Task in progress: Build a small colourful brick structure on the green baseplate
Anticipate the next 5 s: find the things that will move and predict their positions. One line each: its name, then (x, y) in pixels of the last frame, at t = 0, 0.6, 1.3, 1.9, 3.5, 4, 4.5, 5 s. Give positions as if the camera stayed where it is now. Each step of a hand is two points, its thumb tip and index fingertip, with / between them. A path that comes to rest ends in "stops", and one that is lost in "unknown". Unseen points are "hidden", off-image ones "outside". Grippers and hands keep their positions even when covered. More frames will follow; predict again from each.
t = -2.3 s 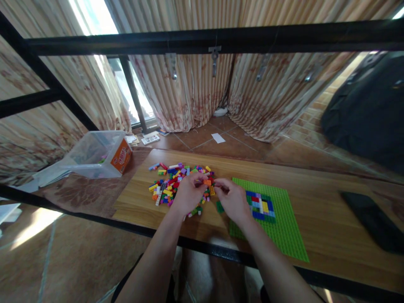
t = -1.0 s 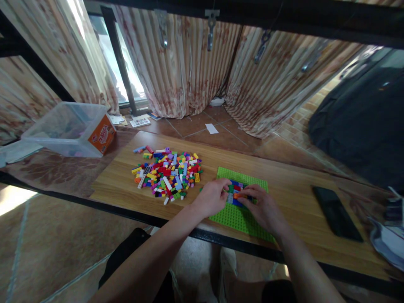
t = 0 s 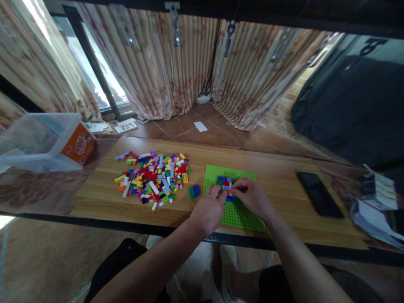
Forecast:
orange brick: hidden hidden (228, 193) (220, 186) stops
left hand: (223, 205)/(227, 194) (221, 203)/(225, 193) (225, 201)/(225, 196) (215, 198)/(223, 185) (188, 188)/(192, 188) (187, 191)/(190, 191) (146, 165)/(150, 160) (139, 163)/(144, 158)
right hand: (231, 189)/(231, 191) (231, 189)/(231, 191) (230, 189)/(230, 192) (239, 185)/(236, 175) (220, 188)/(231, 179) (225, 188)/(230, 181) unknown

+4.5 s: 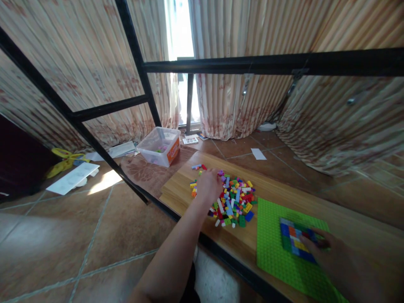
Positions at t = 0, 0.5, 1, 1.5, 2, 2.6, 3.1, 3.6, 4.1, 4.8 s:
narrow blue brick: hidden hidden hidden hidden hidden (292, 221) (292, 221) (240, 181) (234, 182) (234, 184)
red brick: hidden hidden hidden hidden hidden (294, 226) (295, 226) (265, 225) (245, 213) (249, 206)
left hand: (220, 179)/(222, 176) (210, 174)/(213, 172) (207, 175)/(210, 172) (207, 175)/(211, 173) (211, 172)/(215, 168) (299, 220)/(296, 220) (303, 221)/(296, 225) (243, 176)/(244, 181) (239, 174)/(237, 182) (236, 179)/(238, 180)

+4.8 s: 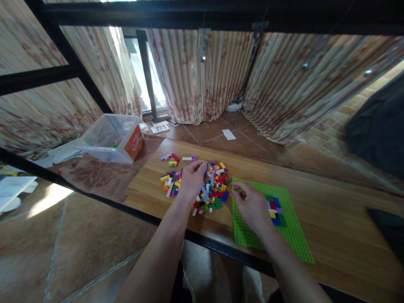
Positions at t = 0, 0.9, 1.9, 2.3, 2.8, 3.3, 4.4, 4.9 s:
narrow blue brick: (206, 171) hidden hidden hidden (248, 199) (236, 191) (251, 190) (250, 189)
yellow brick: hidden hidden (222, 189) (245, 183) (269, 190) (269, 196) (268, 196) (263, 194)
left hand: (207, 165)/(210, 166) (212, 173)/(210, 167) (212, 174)/(215, 170) (221, 177)/(225, 176) (249, 198)/(252, 199) (235, 189)/(240, 192) (251, 193)/(255, 190) (250, 191)/(252, 192)
right hand: (234, 191)/(229, 185) (227, 194)/(221, 188) (223, 192)/(224, 191) (246, 187)/(247, 186) (273, 192)/(270, 194) (274, 199)/(268, 193) (272, 198)/(266, 195) (267, 197)/(261, 194)

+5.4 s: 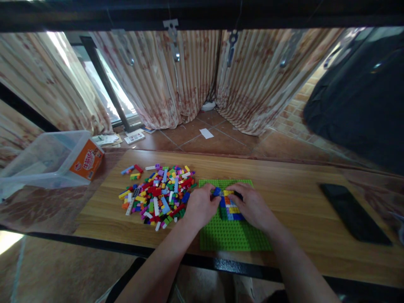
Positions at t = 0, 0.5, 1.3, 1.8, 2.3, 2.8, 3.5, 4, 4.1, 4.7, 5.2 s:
left hand: (218, 197)/(216, 191) (224, 201)/(220, 192) (229, 201)/(222, 196) (220, 204)/(221, 194) (222, 208)/(220, 201) (226, 213)/(222, 205) (224, 209)/(221, 191) (224, 210)/(223, 195) (224, 210)/(224, 195) (225, 210)/(225, 197) (227, 209)/(225, 194)

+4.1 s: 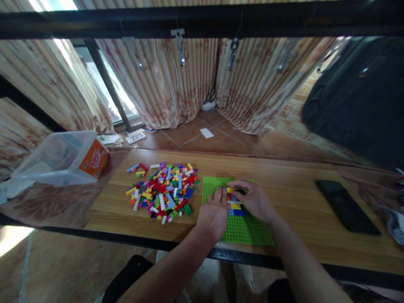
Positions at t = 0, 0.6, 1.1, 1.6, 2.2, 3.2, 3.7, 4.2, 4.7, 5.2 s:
dark green brick: (188, 210) (188, 210) (188, 210) (188, 210) (188, 210) (190, 206) (232, 183) (240, 188) stops
left hand: (226, 205)/(225, 191) (226, 204)/(226, 193) (228, 203)/(226, 190) (238, 210)/(233, 188) (248, 217)/(236, 192) (251, 225)/(243, 200) (248, 225)/(244, 201) (228, 202)/(225, 188) (231, 200)/(227, 185) (238, 204)/(238, 188)
right hand: (232, 191)/(227, 188) (231, 191)/(225, 186) (232, 191)/(224, 183) (246, 180)/(241, 177) (244, 186)/(241, 186) (191, 210)/(185, 207) (234, 187)/(230, 181) (244, 190)/(236, 182) stops

